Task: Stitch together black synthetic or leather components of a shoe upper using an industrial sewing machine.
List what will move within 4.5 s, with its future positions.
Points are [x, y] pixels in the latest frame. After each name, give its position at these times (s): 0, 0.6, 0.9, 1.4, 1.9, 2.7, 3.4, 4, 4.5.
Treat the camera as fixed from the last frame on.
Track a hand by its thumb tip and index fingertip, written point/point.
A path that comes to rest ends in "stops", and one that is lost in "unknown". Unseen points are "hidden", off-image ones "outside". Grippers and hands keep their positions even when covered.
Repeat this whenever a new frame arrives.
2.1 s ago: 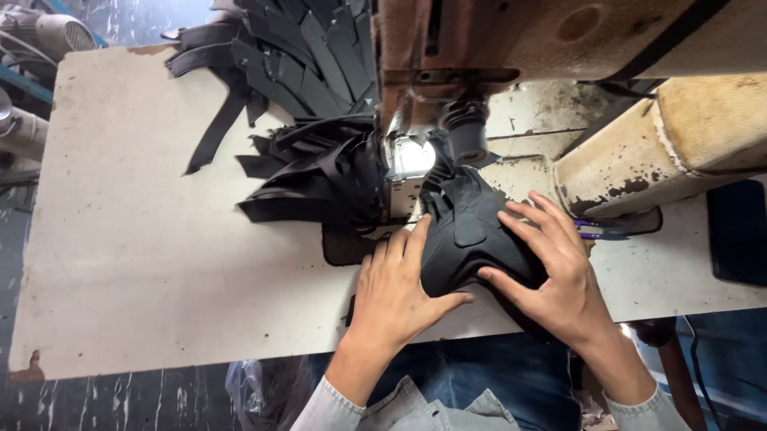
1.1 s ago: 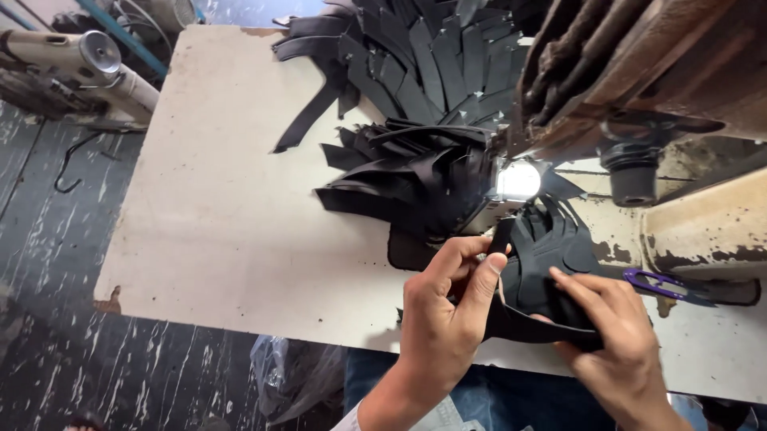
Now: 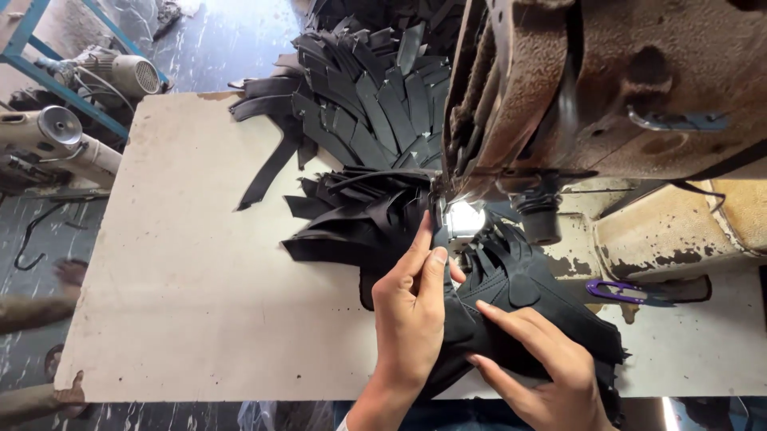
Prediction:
black shoe upper piece: [470, 333] [455, 285] [444, 276] [440, 237] [449, 203] [429, 213] [433, 232] [429, 216] [388, 202]
left hand: [441, 258]/[435, 208] [428, 225]/[431, 184] [435, 264]/[430, 231] [428, 239]/[427, 213] [426, 202]/[439, 187] [417, 226]/[419, 205] [411, 211]/[418, 197] [403, 220]/[419, 207] [429, 239]/[419, 212]
right hand: [475, 365]/[481, 307] [462, 322]/[463, 264] [459, 323]/[460, 263] [453, 294]/[456, 236] [449, 259]/[462, 209] [463, 255]/[463, 223] [432, 285]/[442, 229] [460, 247]/[448, 206] [461, 272]/[447, 225]

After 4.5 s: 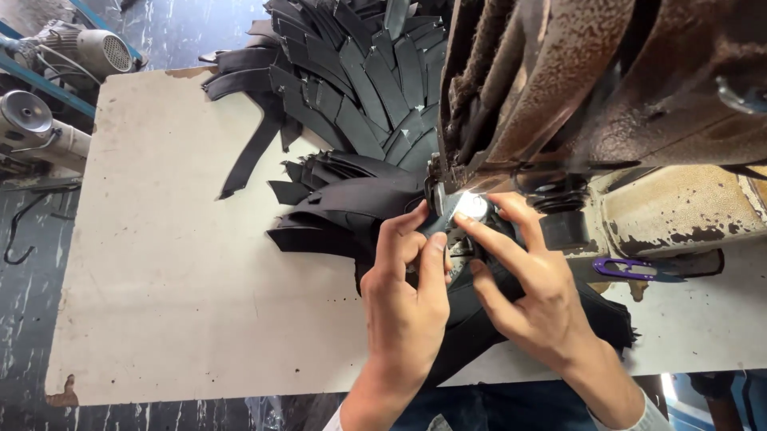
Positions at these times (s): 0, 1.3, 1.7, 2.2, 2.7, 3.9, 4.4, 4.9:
black shoe upper piece: [389, 201] [371, 204] [371, 204] hidden hidden hidden hidden hidden
black shoe upper piece: hidden [485, 362] [468, 345] [434, 256] [439, 227] [429, 235] [430, 239] [431, 206]
left hand: [440, 241]/[427, 208] [462, 289]/[465, 259] [438, 247]/[418, 190] [426, 255]/[420, 216] [415, 207]/[427, 181] [380, 184]/[379, 175] [409, 198]/[417, 192] [418, 231]/[425, 205]
right hand: [477, 275]/[460, 222] [468, 387]/[482, 339] [447, 365]/[458, 308] [454, 311]/[461, 244] [437, 270]/[455, 212] [451, 285]/[450, 232] [433, 280]/[446, 224] [493, 237]/[472, 218]

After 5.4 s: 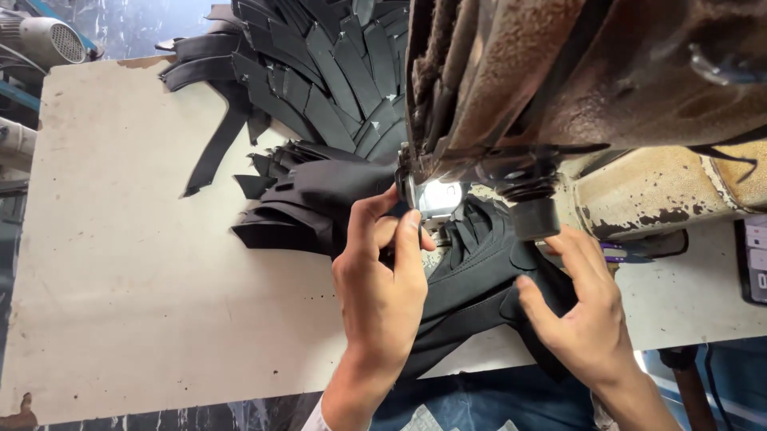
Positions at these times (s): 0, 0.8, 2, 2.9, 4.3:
black shoe upper piece: [354, 186] [339, 199] hidden hidden hidden
black shoe upper piece: [515, 266] [457, 366] [418, 232] [413, 203] [371, 195]
left hand: [414, 220]/[398, 190] [427, 287]/[424, 236] [397, 220]/[397, 189] [394, 219]/[398, 200] [395, 238]/[391, 205]
right hand: [524, 289]/[537, 244] [443, 386]/[448, 334] [436, 283]/[442, 220] [449, 232]/[464, 187] [452, 208]/[450, 196]

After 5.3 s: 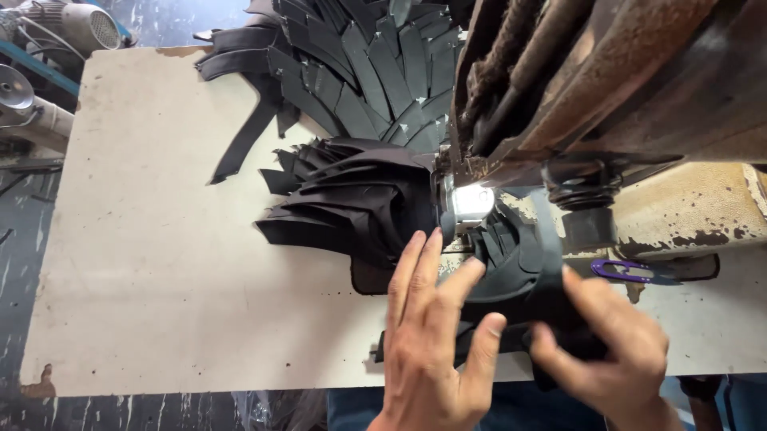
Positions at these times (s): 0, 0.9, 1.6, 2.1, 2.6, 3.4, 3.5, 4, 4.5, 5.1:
black shoe upper piece: [539, 299] [462, 317] [443, 228] [460, 222] [470, 203] [455, 233] [458, 240] [455, 235] [466, 227] [442, 200]
left hand: [498, 320]/[478, 267] [438, 235]/[434, 182] [425, 222]/[427, 188] [428, 200]/[444, 175] [428, 195]/[443, 176] [411, 208]/[427, 173] [427, 186]/[434, 141] [431, 203]/[449, 179] [434, 192]/[448, 184] [429, 226]/[440, 204]
right hand: [543, 330]/[564, 270] [454, 351]/[464, 287] [453, 280]/[464, 215] [454, 261]/[472, 203] [471, 229]/[479, 175] [479, 276]/[469, 226] [479, 272]/[465, 225] [476, 272]/[470, 219] [476, 265]/[480, 208] [490, 219]/[484, 198]

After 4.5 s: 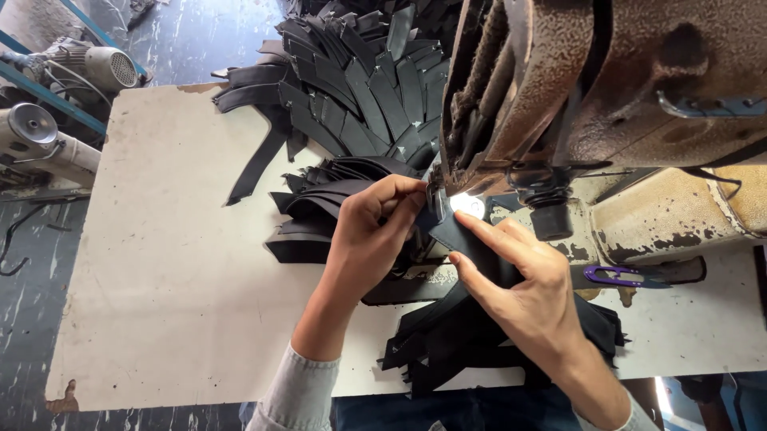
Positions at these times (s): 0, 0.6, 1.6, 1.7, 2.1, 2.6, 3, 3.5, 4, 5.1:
black shoe upper piece: [446, 227] [427, 207] [379, 178] [387, 190] [392, 191] [391, 221] hidden hidden hidden hidden
black shoe upper piece: hidden hidden hidden hidden hidden [546, 358] [498, 401] [473, 360] [449, 266] [451, 229]
left hand: [421, 200]/[433, 193] [416, 229]/[425, 210] [465, 305]/[451, 265] [473, 308]/[455, 269] [481, 301]/[466, 265] [466, 310]/[461, 273] [492, 348]/[482, 284] [440, 268]/[434, 217] [437, 261]/[431, 224] [428, 246]/[435, 228]
right hand: [457, 262]/[459, 213] [472, 225]/[468, 207] [478, 273]/[444, 226] [478, 272]/[444, 227] [489, 279]/[461, 233] [540, 388]/[572, 330] [483, 428]/[504, 381] [459, 381]/[467, 326] [468, 322]/[476, 257] [476, 252]/[468, 212]

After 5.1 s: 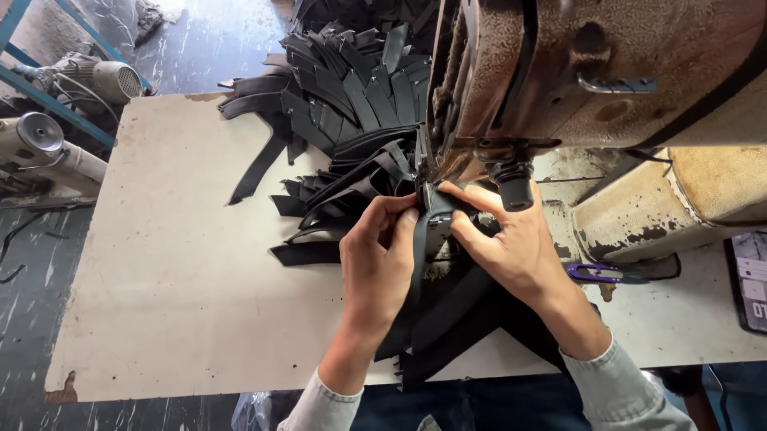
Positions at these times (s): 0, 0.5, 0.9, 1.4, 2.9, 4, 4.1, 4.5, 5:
black shoe upper piece: [434, 204] [431, 222] [430, 221] [434, 206] [372, 161] [362, 179] [362, 179] hidden hidden
black shoe upper piece: hidden hidden hidden hidden hidden [496, 270] [481, 297] [457, 311] [458, 282]
left hand: [413, 216]/[419, 201] [407, 186]/[420, 162] [399, 188]/[380, 220] [410, 177]/[422, 173] [430, 245]/[428, 221] [463, 266]/[465, 253] [462, 256]/[469, 248] [427, 244]/[423, 199] [433, 220]/[427, 187]
right hand: [455, 221]/[448, 188] [449, 255]/[439, 214] [454, 234]/[436, 198] [436, 227]/[438, 185] [453, 243]/[432, 205] [503, 294]/[514, 254] [474, 322]/[481, 280] [444, 334]/[449, 284] [454, 308]/[454, 259]

